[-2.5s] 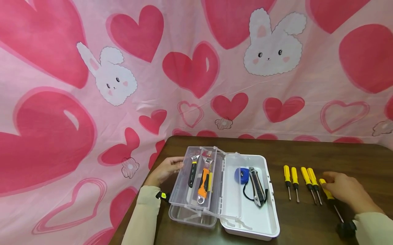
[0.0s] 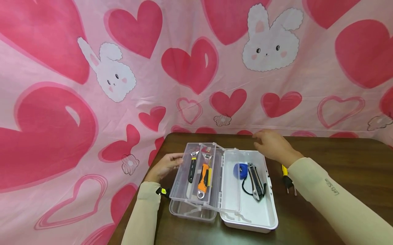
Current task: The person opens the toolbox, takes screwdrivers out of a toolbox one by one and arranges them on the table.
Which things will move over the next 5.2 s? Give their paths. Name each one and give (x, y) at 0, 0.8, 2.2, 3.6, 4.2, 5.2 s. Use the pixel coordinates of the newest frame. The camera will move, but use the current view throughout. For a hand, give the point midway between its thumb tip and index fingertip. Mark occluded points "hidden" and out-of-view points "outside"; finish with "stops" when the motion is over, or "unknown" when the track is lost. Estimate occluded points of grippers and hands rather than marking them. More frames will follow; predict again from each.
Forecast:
yellow and black screwdriver: (209, 184) (209, 184) (209, 184) (215, 184) (220, 186) (230, 178)
right hand: (255, 142) (235, 150) (218, 177) (218, 180) (218, 179) (219, 169)

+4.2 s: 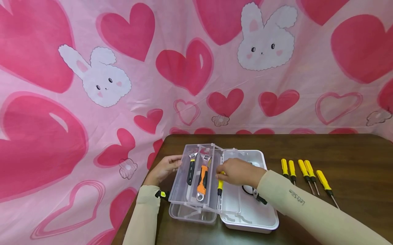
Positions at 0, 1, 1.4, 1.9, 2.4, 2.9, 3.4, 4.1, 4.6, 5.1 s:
yellow and black screwdriver: (220, 187) (229, 179) (229, 178) (228, 177) (227, 175) (226, 175) (226, 174) (227, 174) (228, 171) (234, 168)
right hand: (217, 180) (217, 170) (216, 167) (216, 166) (215, 163) (215, 162) (214, 162) (214, 161) (215, 157) (220, 155)

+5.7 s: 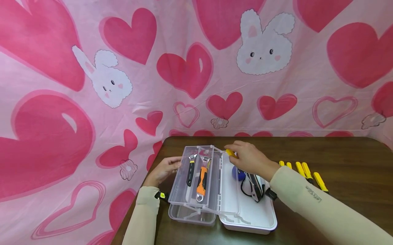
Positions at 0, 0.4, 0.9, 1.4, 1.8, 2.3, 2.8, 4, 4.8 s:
yellow and black screwdriver: (240, 167) (245, 164) (252, 161) (258, 160) (264, 159) (273, 158) (280, 156) (293, 157) (305, 159)
right hand: (227, 155) (231, 153) (240, 149) (247, 147) (253, 145) (264, 143) (270, 142) (284, 142) (297, 145)

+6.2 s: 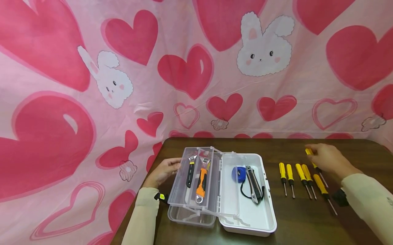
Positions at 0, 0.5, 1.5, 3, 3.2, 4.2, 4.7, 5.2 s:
yellow and black screwdriver: (316, 167) (320, 170) (324, 172) hidden (329, 179) hidden hidden (328, 179)
right hand: (309, 154) (313, 156) (318, 160) unknown

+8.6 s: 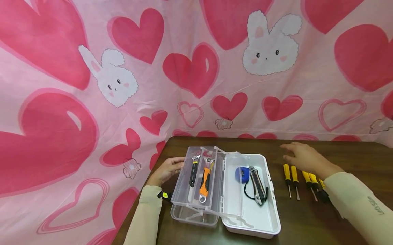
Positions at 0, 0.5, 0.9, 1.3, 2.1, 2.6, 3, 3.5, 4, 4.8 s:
right hand: (284, 154) (279, 154) (274, 155) (270, 155) (261, 152) (255, 152) (249, 155) (242, 157) (234, 160) (224, 167)

